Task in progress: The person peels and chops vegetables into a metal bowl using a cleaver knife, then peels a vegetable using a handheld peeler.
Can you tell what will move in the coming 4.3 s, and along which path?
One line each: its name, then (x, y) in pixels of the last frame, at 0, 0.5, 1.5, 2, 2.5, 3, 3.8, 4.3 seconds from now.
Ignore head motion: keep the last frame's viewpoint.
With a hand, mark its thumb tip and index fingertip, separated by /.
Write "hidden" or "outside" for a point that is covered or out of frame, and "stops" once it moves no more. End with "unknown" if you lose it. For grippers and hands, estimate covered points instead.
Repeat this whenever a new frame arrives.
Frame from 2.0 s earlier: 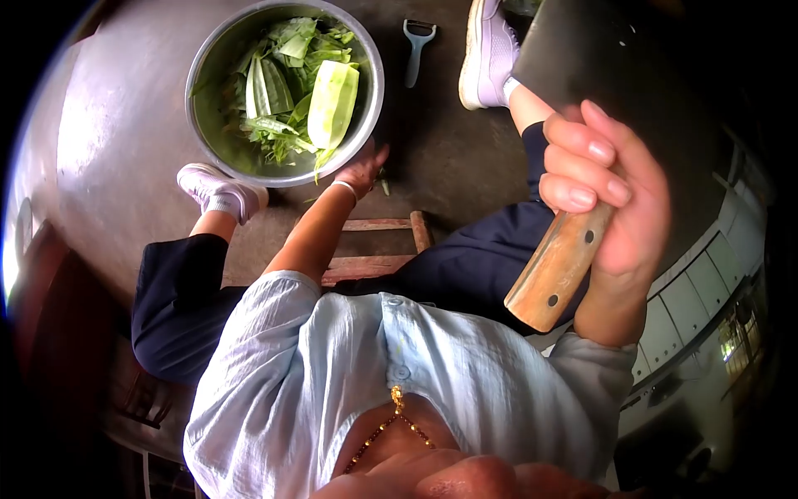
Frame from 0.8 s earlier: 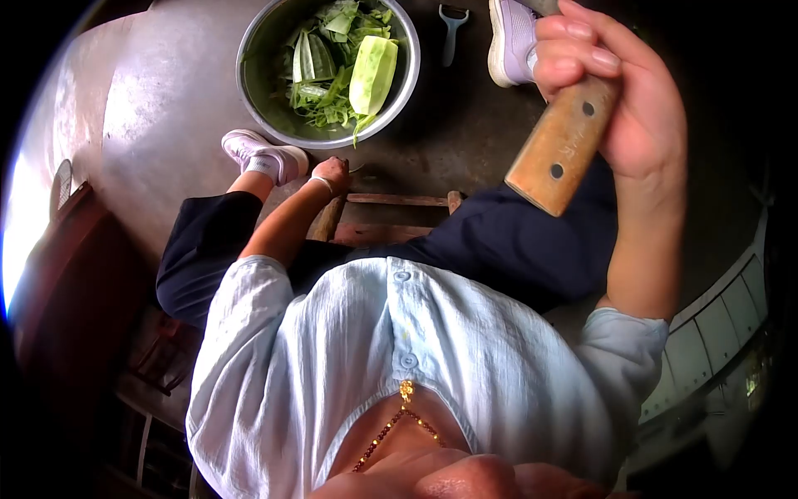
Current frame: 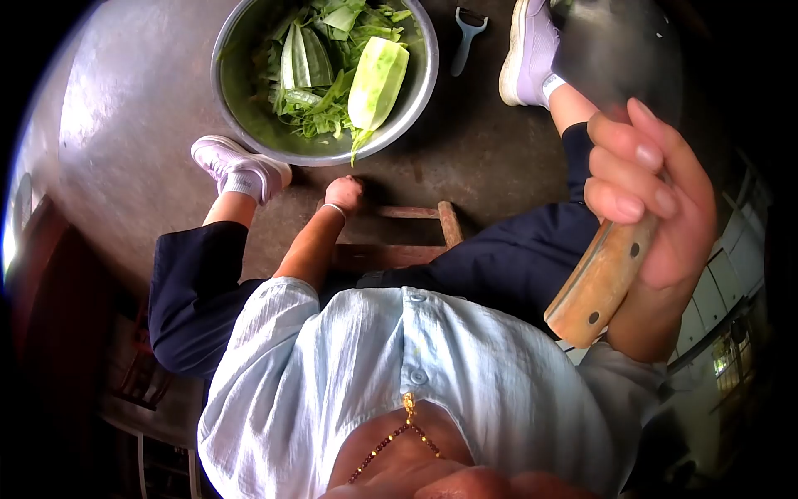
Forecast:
cleaver with wooden handle: (620, 112) (658, 152) (698, 176) (653, 156) (642, 128) (747, 343) (402, 327) (306, 246)
tapered ridged gourd half: (304, 59) (304, 59) (304, 59) (304, 59) (303, 129) (271, 321) (269, 281) (277, 234)
left hand: (354, 189)/(351, 189) (400, 150)/(400, 142) (302, 126)/(302, 123) (326, 69)/(277, 62) (307, 118)/(308, 107) (237, 383)/(266, 331) (222, 319)/(250, 286) (237, 257)/(271, 233)
right hand: (632, 98)/(654, 143) (661, 141)/(676, 188) (684, 181)/(680, 201) (623, 176)/(635, 214) (603, 129)/(611, 155) (645, 331)/(628, 317) (366, 314)/(371, 312) (358, 277)/(347, 266)

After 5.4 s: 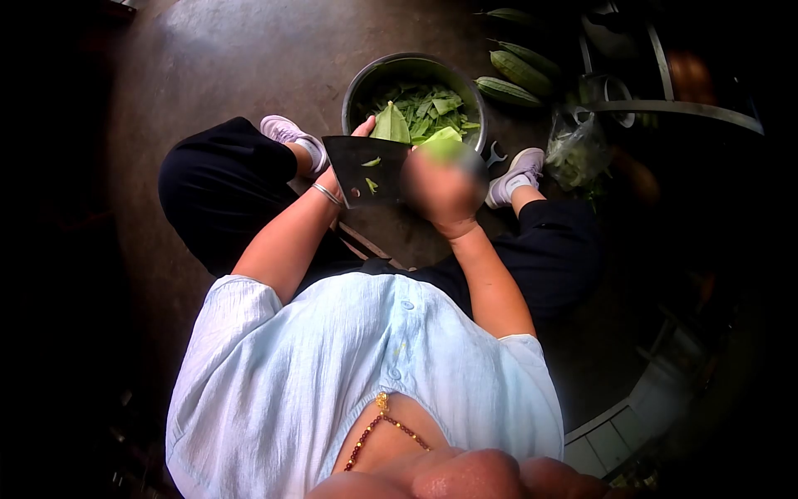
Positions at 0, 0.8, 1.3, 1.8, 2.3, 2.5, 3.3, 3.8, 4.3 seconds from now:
cleaver with wooden handle: (379, 171) (382, 141) (382, 131) (383, 126) (412, 92) (449, 102) (439, 124) (377, 134) (361, 168)
tapered ridged gourd half: (390, 127) (386, 133) (378, 152) (377, 157) (388, 149) (391, 151) (387, 147) (358, 135) (365, 122)
left hand: (375, 114)/(413, 140) (371, 125)/(395, 135) (363, 126)/(386, 129) (366, 124)/(395, 133) (364, 131)/(395, 134) (374, 153)/(398, 142) (370, 166)/(394, 130) (341, 106)/(372, 111) (346, 109)/(387, 125)
right hand: (420, 160)/(420, 157) (428, 156)/(426, 143) (427, 154)/(428, 143) (431, 149)/(430, 137) (425, 151)/(429, 148) (438, 150)/(443, 148) (443, 159)/(447, 159) (417, 158)/(419, 147) (402, 150)/(404, 154)

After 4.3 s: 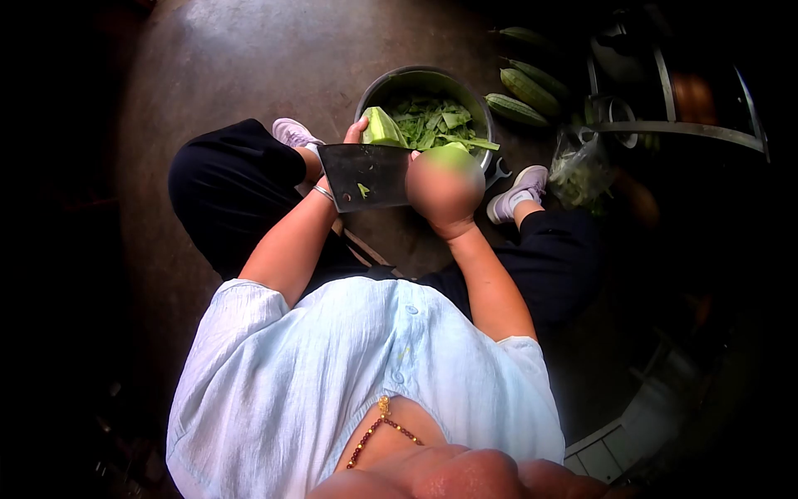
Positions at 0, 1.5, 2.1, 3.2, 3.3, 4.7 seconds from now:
cleaver with wooden handle: (378, 176) hidden (376, 168) (380, 156) (382, 155) (405, 110)
tapered ridged gourd half: (382, 131) (395, 157) (373, 125) (383, 123) (384, 122) (372, 137)
left hand: (364, 117)/(403, 135) (388, 136)/(406, 146) (357, 116)/(383, 129) (359, 125)/(380, 130) (359, 130)/(381, 133) (361, 118)/(383, 121)
right hand: (419, 161)/(420, 165) (451, 164)/(446, 157) (419, 158)/(422, 165) (424, 158)/(425, 149) stops

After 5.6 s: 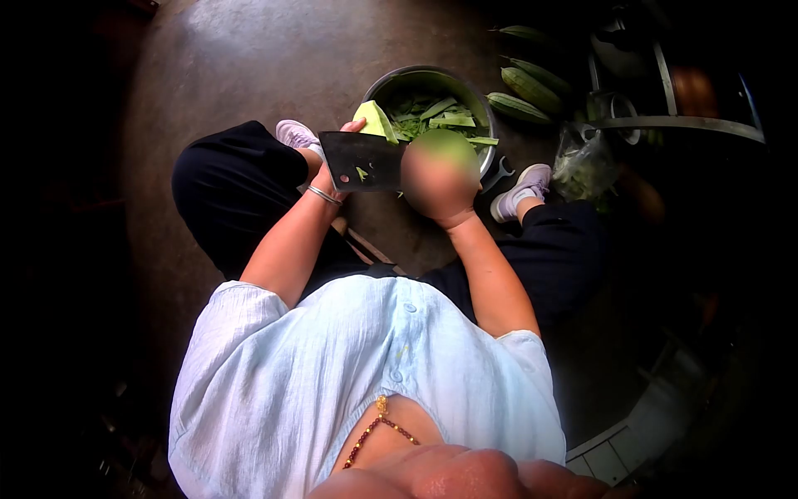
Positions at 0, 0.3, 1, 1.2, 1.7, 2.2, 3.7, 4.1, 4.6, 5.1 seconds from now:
cleaver with wooden handle: (373, 161) (374, 159) (372, 170) (376, 161) (386, 142) (426, 113) (411, 125) (366, 177) (364, 183) (377, 148)
tapered ridged gourd half: (373, 122) (378, 119) (380, 122) (381, 118) (389, 129) (393, 152) (383, 142) (370, 127) (372, 128) (381, 123)
left hand: (360, 119)/(382, 130) (361, 119)/(384, 130) (364, 121)/(392, 133) (363, 125)/(386, 129) (373, 133)/(394, 132) (382, 137)/(404, 143) (369, 120)/(391, 124) (360, 114)/(392, 131) (359, 115)/(396, 126) (366, 121)/(389, 125)
right hand: (419, 157)/(419, 151) (418, 159)/(418, 152) (420, 163)/(415, 151) (421, 159)/(419, 148) (430, 154)/(431, 145) (442, 162)/(449, 157) (438, 165)/(445, 156) (416, 168)/(413, 156) (415, 168)/(411, 151) (424, 157)/(422, 147)

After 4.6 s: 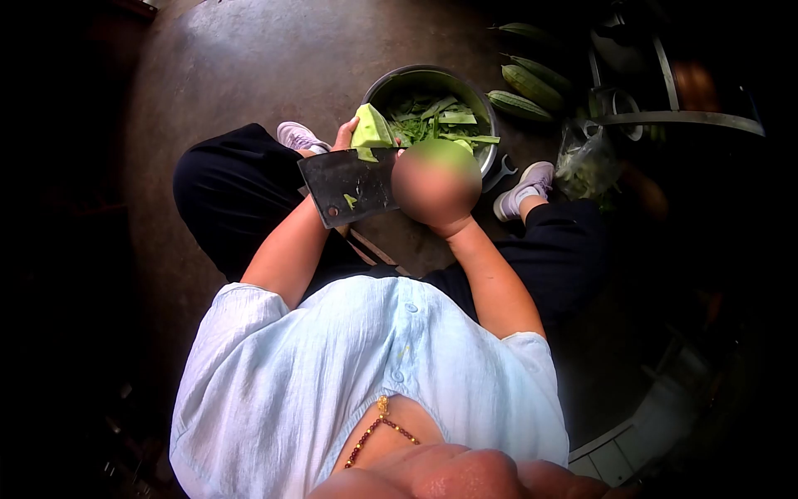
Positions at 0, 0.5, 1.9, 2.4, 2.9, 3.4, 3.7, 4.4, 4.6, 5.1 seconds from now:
cleaver with wooden handle: (362, 185) (375, 149) (410, 102) (360, 181) (358, 184) (386, 122) (357, 180) (359, 184) (368, 172) (356, 177)
tapered ridged gourd half: (370, 130) (379, 124) (382, 143) (365, 130) (365, 131) (370, 147) (361, 126) stops
left hand: (357, 116)/(394, 127) (364, 122)/(387, 126) (364, 122)/(391, 130) (348, 113)/(382, 128) (350, 114)/(383, 130) (358, 123)/(385, 125) (345, 115)/(373, 121) (348, 118)/(383, 125) (352, 119)/(385, 123) (349, 119)/(377, 124)
right hand: (413, 168)/(408, 152) (423, 157)/(420, 148) (426, 161)/(428, 144) (409, 165)/(405, 157) (409, 164)/(410, 168) (425, 157)/(427, 149) (411, 163)/(412, 160) (409, 160)/(413, 167) (415, 155)/(418, 158) (410, 168)/(409, 164)

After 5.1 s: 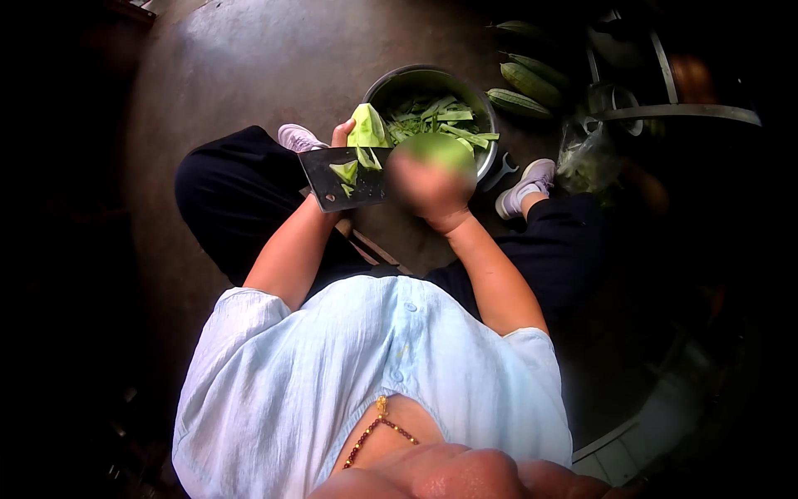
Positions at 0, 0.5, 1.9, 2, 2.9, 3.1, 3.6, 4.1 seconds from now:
cleaver with wooden handle: (357, 177) (377, 137) (412, 105) (397, 105) (380, 134) (363, 174) (385, 126) (374, 144)
tapered ridged gourd half: (367, 128) (371, 148) (380, 141) (377, 139) (372, 144) (370, 127) (378, 151) (386, 128)
left hand: (348, 120)/(377, 124) (353, 126)/(380, 126) (360, 119)/(387, 126) (358, 118)/(383, 124) (354, 121)/(384, 125) (354, 120)/(384, 129) (364, 126)/(391, 129) (366, 130)/(392, 135)
right hand: (410, 167)/(409, 162) (421, 161)/(423, 148) (427, 163)/(429, 152) (420, 163)/(423, 145) (429, 154)/(429, 152) (415, 165)/(414, 165) (425, 163)/(427, 145) (425, 155)/(426, 143)

